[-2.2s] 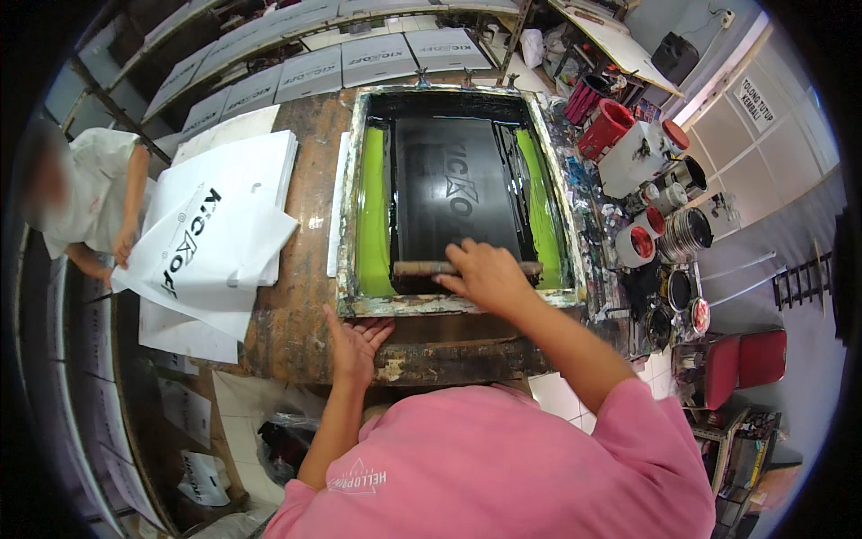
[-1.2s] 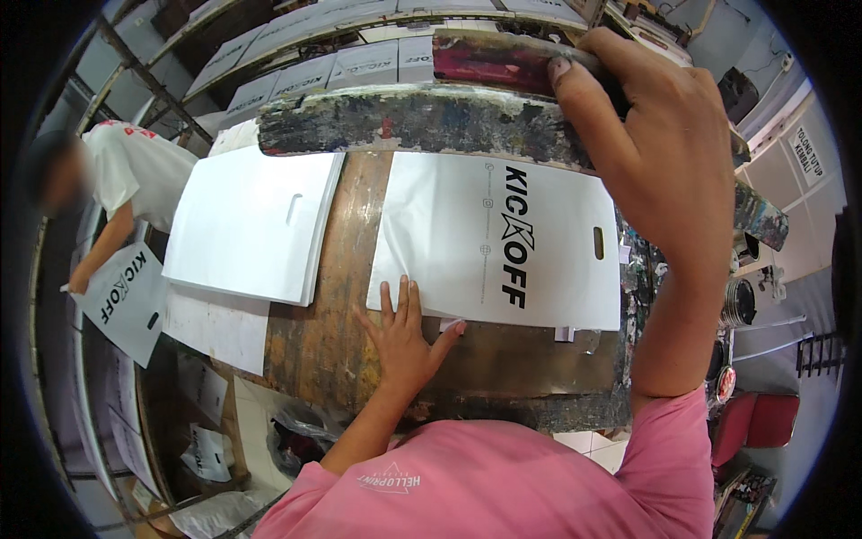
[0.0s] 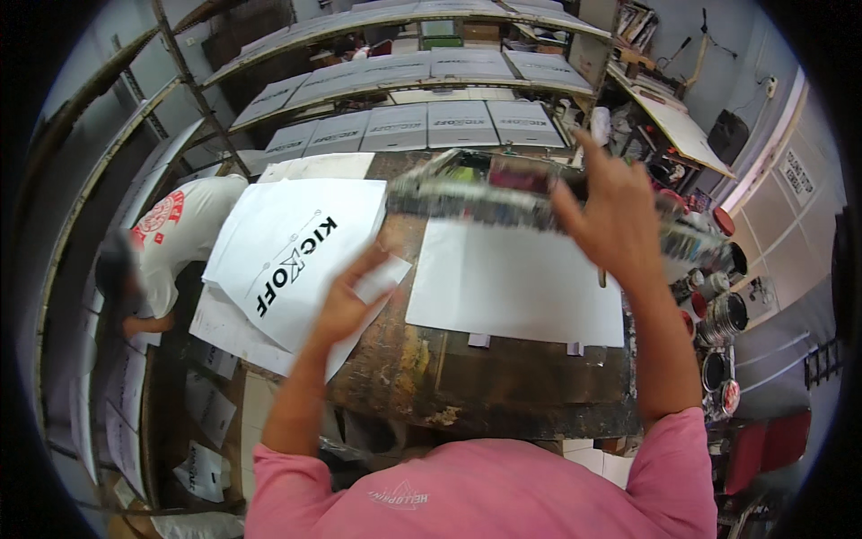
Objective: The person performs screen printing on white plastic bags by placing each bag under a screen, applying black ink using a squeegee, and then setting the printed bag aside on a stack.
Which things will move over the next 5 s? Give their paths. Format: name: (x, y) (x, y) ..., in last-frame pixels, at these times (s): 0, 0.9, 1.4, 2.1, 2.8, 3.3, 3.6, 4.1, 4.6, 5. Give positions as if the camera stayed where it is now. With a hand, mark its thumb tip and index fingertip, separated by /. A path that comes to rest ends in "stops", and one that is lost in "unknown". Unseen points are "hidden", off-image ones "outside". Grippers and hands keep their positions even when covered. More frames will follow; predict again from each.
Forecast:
wooden squeegee: (566, 181) (523, 238) (534, 299) (591, 186) (575, 129) (595, 152) (590, 183) (529, 228) (525, 222) (528, 328)
screen printing frame: (552, 202) (519, 270) (525, 266) (566, 211) (555, 161) (580, 180) (579, 204) (521, 270) (520, 272) (529, 269)
white plastic bag: (515, 283) hidden hidden (519, 286) (509, 265) (335, 269) (316, 259) stops
left hand: (390, 287)/(381, 246) (391, 365)/(424, 372) (401, 358)/(428, 358) (470, 346)/(433, 308) (413, 288)/(398, 261) (250, 279)/(241, 254) (354, 263)/(343, 235) (385, 354)/(419, 368) (386, 360)/(411, 375) (389, 353)/(419, 361)
right hand: (557, 184)/(575, 148) (505, 248)/(514, 234) (511, 302)/(526, 293) (562, 182)/(586, 186) (561, 123)/(583, 123) (567, 138)/(593, 143) (561, 174)/(590, 147) (517, 238)/(514, 220) (505, 229)/(513, 217) (510, 342)/(512, 318)

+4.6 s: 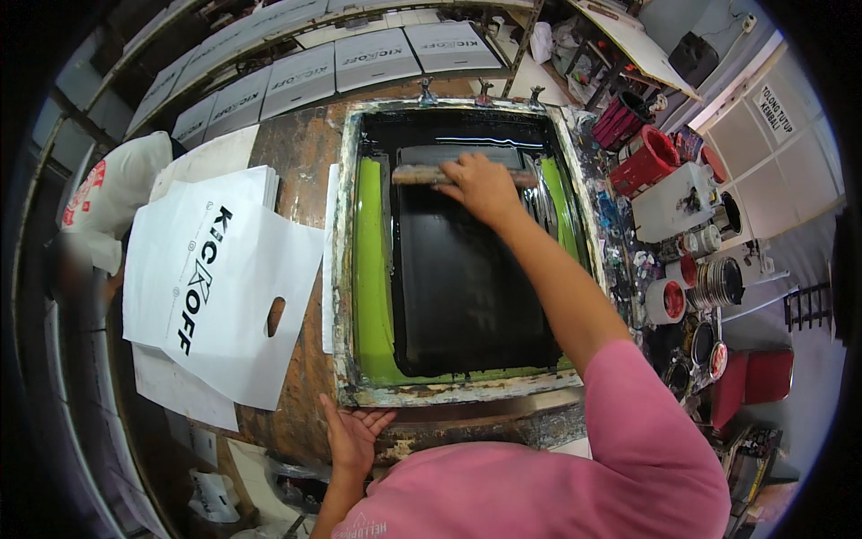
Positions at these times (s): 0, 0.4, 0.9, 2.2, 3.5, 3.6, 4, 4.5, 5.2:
wooden squeegee: (465, 177) (483, 327) (498, 361) (546, 60) (478, 345) (473, 302) (454, 158) (502, 350) (606, 178)
screen printing frame: (465, 249) (476, 249) (487, 273) (475, 156) (463, 247) (464, 247) (460, 245) (478, 256) (555, 244)
white plastic bag: hidden hidden hidden (347, 290) (210, 337) stops
white plastic bag: hidden hidden hidden (560, 342) hidden hidden hidden hidden (466, 275)
left hand: (319, 396)/(357, 390) (321, 386)/(360, 374) (303, 405)/(344, 373) (213, 336)/(191, 311) (331, 393)/(378, 384) (331, 399)/(371, 388) (331, 399)/(376, 390) (330, 390)/(378, 373) (410, 364)/(358, 324)
right hand: (439, 190)/(448, 172) (462, 346)/(460, 318) (466, 381)/(485, 358) (534, 69)/(580, 53) (461, 366)/(459, 335) (455, 322)/(453, 291) (427, 172)/(441, 157) (469, 365)/(486, 341) (521, 173)/(576, 154)

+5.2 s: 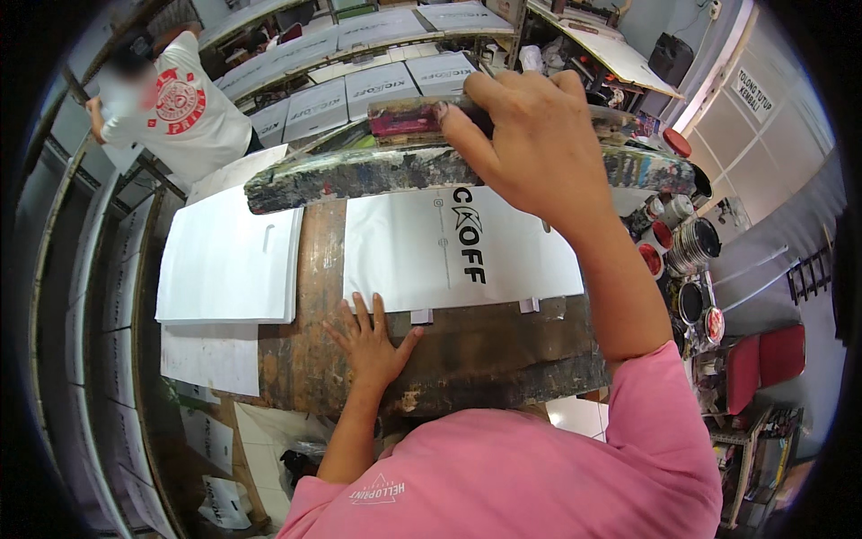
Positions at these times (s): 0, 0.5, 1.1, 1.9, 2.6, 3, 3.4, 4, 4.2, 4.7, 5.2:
wooden squeegee: (498, 119) (484, 66) (475, 82) (458, 163) (470, 284) (475, 291) (482, 234) (448, 88) (443, 81) (451, 95) (454, 91)
screen printing frame: (478, 159) (453, 110) (431, 129) (457, 227) (458, 225) (460, 227) (457, 203) (436, 134) (433, 128) (441, 136) (434, 135)
white plastic bag: (461, 249) (451, 219) (271, 282) (248, 272) (248, 272) (248, 272) (248, 272) hidden hidden hidden hidden
white plastic bag: hidden (424, 233) (424, 233) (424, 233) (424, 233) (424, 233) (424, 233) (424, 233) (427, 209) (419, 216) (296, 280)
left hand: (417, 329)/(372, 295) (365, 246)/(344, 225) (181, 301)/(157, 287) (350, 348)/(390, 347) (353, 349)/(389, 344) (353, 339)/(390, 333) (300, 339)/(351, 287) (424, 326)/(374, 295) (423, 324)/(372, 297) (357, 252)/(338, 236) (197, 304)/(180, 288)
right hand: (446, 119)/(485, 114) (443, 64)/(482, 58) (441, 81)/(481, 79) (449, 170)/(442, 158) (455, 299)/(451, 274) (450, 307)/(466, 291) (444, 250)/(466, 229) (425, 94)/(455, 85) (425, 91)/(454, 80) (424, 99)/(460, 96) (427, 98)/(463, 94)

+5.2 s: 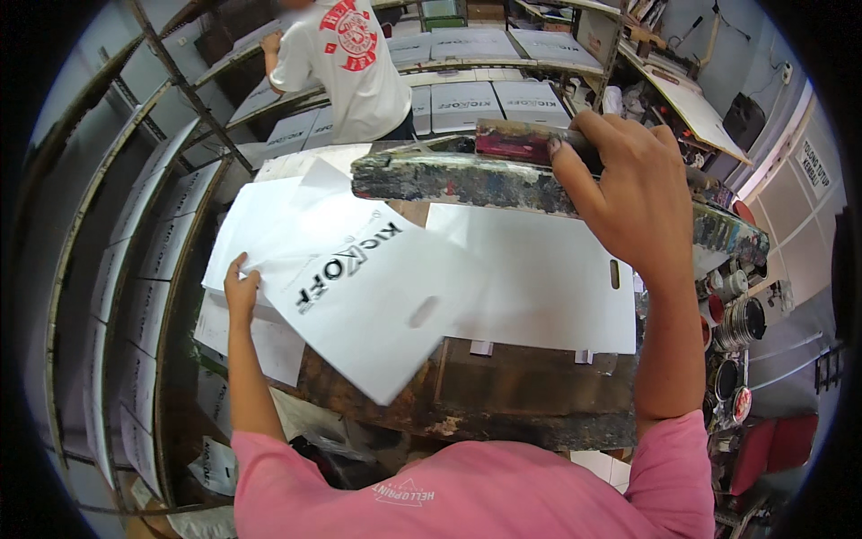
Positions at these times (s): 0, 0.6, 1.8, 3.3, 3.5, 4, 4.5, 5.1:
wooden squeegee: (586, 148) (560, 322) (541, 268) (610, 146) (617, 157) (608, 190) (543, 255) (539, 236)
screen printing frame: (559, 186) (546, 261) (536, 262) (589, 177) (598, 188) (593, 211) (533, 265) (530, 267)
white plastic bag: (361, 280) (305, 273) (305, 273) hidden hidden hidden hidden hidden
white plastic bag: (539, 279) hidden hidden (543, 263) (485, 278) (317, 251) stops
left hand: (252, 279)/(237, 259) (361, 337)/(423, 327) (383, 359)/(430, 361) (444, 282)/(429, 256) (362, 286)/(348, 254) (307, 236)/(290, 213) (395, 355)/(431, 358) (390, 362)/(426, 370)
right hand: (562, 150)/(591, 151) (528, 330)/(550, 288) (517, 272)/(533, 264) (565, 138)/(596, 139) (568, 150)/(595, 152) (558, 187)/(587, 158) (533, 266)/(530, 246) (516, 245)/(527, 231)

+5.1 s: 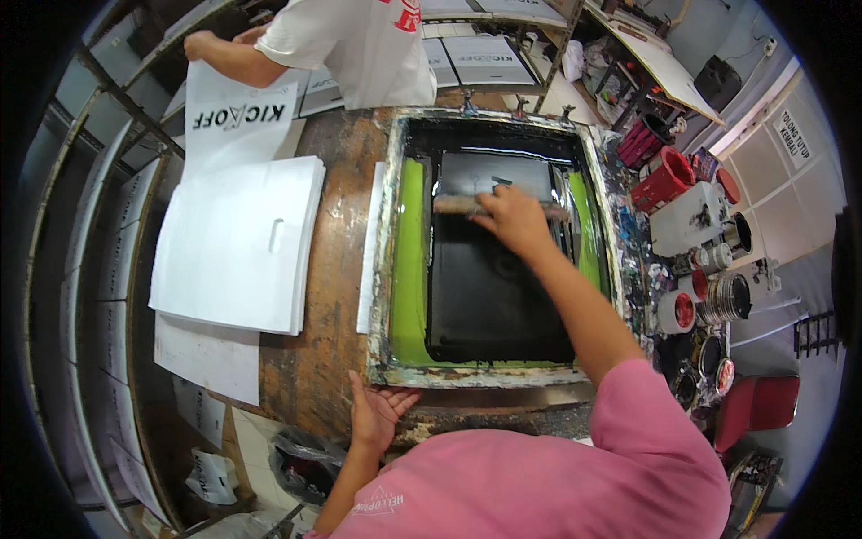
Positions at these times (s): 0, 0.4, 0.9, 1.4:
wooden squeegee: (501, 209) (504, 351) (527, 337) (601, 166)
screen printing frame: (493, 247) (500, 249) (523, 268) (562, 218)
left hand: (348, 371)/(389, 368) (354, 365)/(390, 354) (313, 376)/(368, 346) (438, 350)/(389, 307)
right hand: (475, 221)/(486, 204) (479, 365)/(487, 340) (492, 348)/(516, 324) (538, 167)/(582, 159)

